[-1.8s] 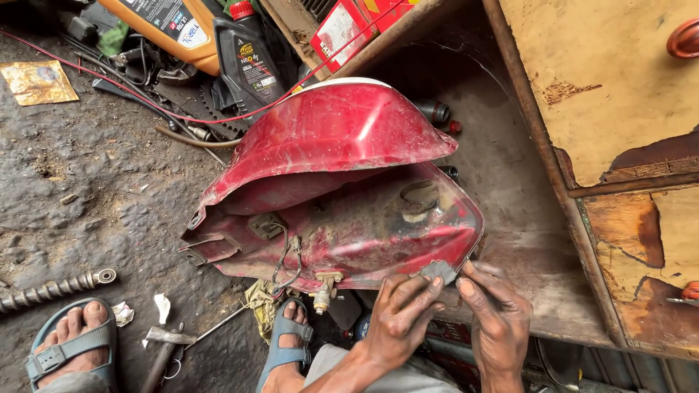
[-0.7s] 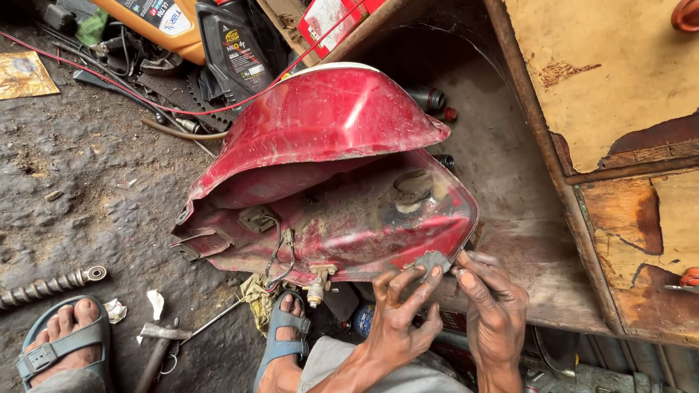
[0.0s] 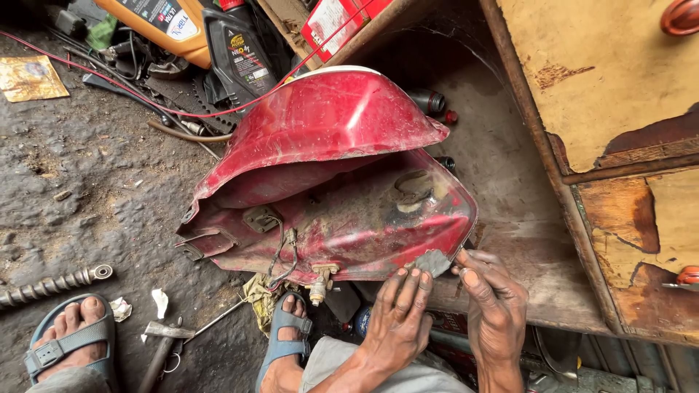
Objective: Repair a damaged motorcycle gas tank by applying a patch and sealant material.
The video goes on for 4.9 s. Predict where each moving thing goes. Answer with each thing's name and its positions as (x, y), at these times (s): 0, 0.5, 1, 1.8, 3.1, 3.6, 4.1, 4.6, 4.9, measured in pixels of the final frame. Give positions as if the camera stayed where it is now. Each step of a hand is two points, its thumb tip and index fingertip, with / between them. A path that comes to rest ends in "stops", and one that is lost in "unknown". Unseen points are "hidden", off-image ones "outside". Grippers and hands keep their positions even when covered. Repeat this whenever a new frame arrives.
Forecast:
left hand: (423, 314)/(427, 277) (429, 313)/(410, 250) (424, 302)/(419, 253) (415, 302)/(413, 257) (414, 307)/(426, 258) (412, 315)/(410, 253) (416, 313)/(422, 257) stops

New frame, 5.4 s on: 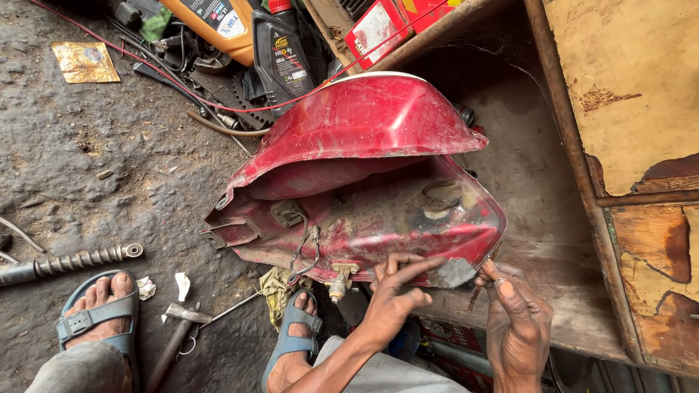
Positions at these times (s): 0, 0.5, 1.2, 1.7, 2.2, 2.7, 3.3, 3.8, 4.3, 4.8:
left hand: (429, 309)/(441, 266) (429, 316)/(442, 266) (428, 308)/(440, 267) (431, 315)/(441, 265) (428, 321)/(435, 267) (430, 332)/(441, 274) (428, 326)/(433, 266) (428, 329)/(439, 268) (440, 327)/(446, 263) (441, 326)/(454, 266)

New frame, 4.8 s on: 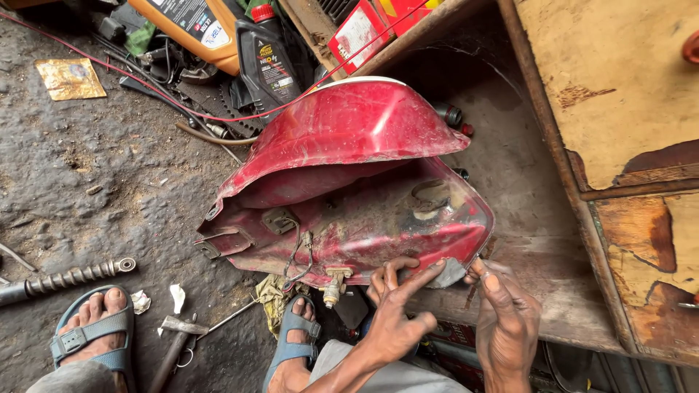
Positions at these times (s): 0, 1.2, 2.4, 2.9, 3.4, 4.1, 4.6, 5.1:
left hand: (433, 329)/(443, 269) (424, 308)/(432, 253) (442, 324)/(445, 266) (439, 311)/(445, 262) (429, 294)/(439, 254) (429, 306)/(442, 264) (437, 320)/(443, 265) (439, 312)/(443, 259)
right hand: (491, 279)/(477, 265) (498, 280)/(479, 269) (502, 285)/(483, 267) (505, 281)/(487, 262) stops

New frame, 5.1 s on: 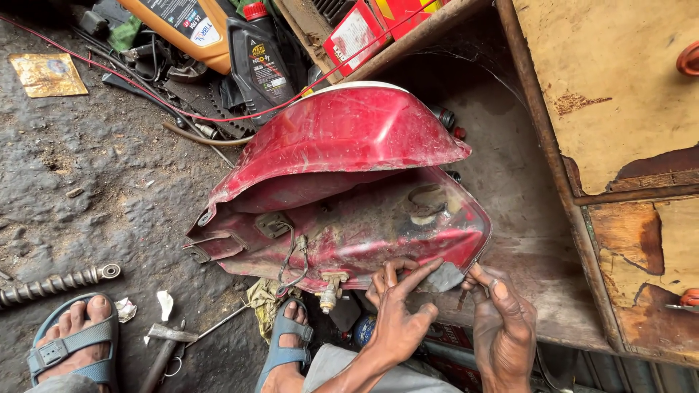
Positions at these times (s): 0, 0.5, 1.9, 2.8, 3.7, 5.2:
left hand: (435, 317)/(439, 264) (427, 309)/(434, 258) (421, 266)/(414, 270) (445, 303)/(436, 264) (440, 322)/(418, 241) (449, 342)/(423, 253)

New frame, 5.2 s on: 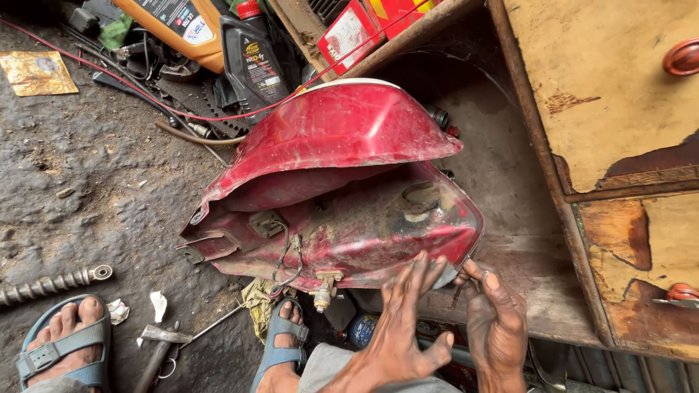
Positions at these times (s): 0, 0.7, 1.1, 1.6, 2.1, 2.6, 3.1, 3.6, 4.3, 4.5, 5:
red motorcycle fuel tank: (340, 187) (341, 188) (337, 191) (340, 188) (338, 187) (338, 183) (346, 183) (360, 197) (398, 217) (401, 216) (391, 204)
left hand: (447, 343)/(421, 254) (441, 354)/(424, 261) (421, 320)/(416, 252) (449, 354)/(439, 264) (450, 355)/(435, 265) (446, 293)/(434, 256) (454, 282)/(451, 267) (462, 282)/(461, 275) (458, 287)/(460, 273) (459, 298)/(459, 271) (444, 313)/(443, 264)

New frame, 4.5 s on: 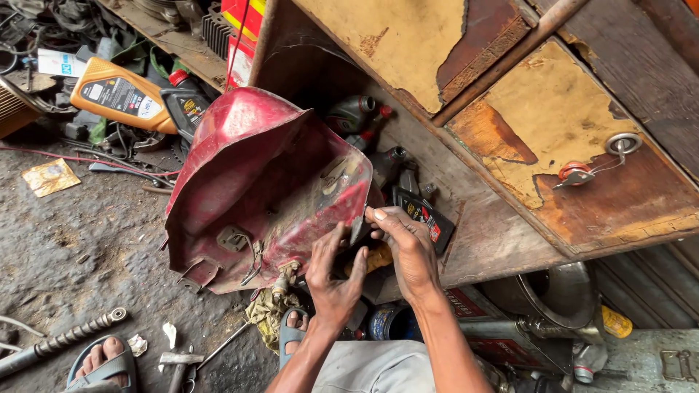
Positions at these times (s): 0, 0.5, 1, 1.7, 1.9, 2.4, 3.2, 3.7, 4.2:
red motorcycle fuel tank: (266, 194) (258, 187) (253, 183) (259, 184) (260, 182) (261, 184) (262, 187) stops
left hand: (363, 250)/(346, 225) (366, 270)/(340, 225) (364, 273)/(341, 230) (349, 244)/(346, 228) (350, 242)/(348, 229) (355, 238)/(350, 227) (349, 233)/(344, 228) (341, 228)/(343, 227) (352, 257)/(340, 230)

